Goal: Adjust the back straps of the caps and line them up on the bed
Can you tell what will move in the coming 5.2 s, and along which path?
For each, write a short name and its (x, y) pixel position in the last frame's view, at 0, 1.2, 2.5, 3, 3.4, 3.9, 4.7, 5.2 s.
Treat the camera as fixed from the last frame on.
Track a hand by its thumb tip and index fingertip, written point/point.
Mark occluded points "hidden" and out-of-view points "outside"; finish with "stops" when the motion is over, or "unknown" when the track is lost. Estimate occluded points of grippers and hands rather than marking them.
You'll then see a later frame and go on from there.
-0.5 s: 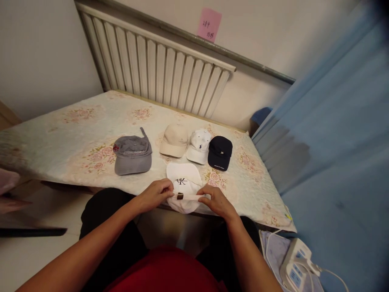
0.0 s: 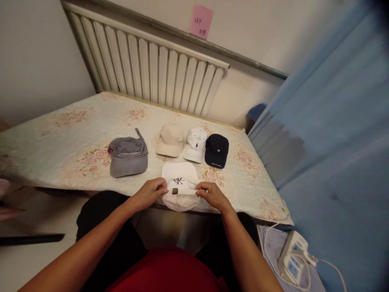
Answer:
left hand: (168, 190)/(164, 192) (167, 190)/(164, 193) (164, 193)/(162, 196) (165, 193)/(164, 195) (174, 197)/(168, 199) (172, 194)/(169, 198) (176, 200)/(175, 198) (173, 199)/(170, 203)
right hand: (198, 193)/(196, 194) (178, 199)/(177, 188) (174, 199)/(173, 198) (174, 197)/(172, 198) (174, 197)/(172, 198) (174, 197)/(172, 198) (176, 198)/(178, 201) (187, 198)/(187, 202)

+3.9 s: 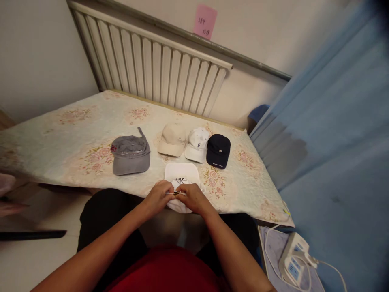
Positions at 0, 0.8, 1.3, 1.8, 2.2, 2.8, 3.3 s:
left hand: (174, 193)/(171, 197) (178, 199)/(177, 197) (176, 198)/(173, 201) (176, 200)/(172, 203) (177, 199)/(177, 198) (177, 196)/(181, 196) (176, 198)/(181, 195)
right hand: (177, 195)/(174, 196) (178, 197)/(180, 200) (189, 197)/(189, 201) stops

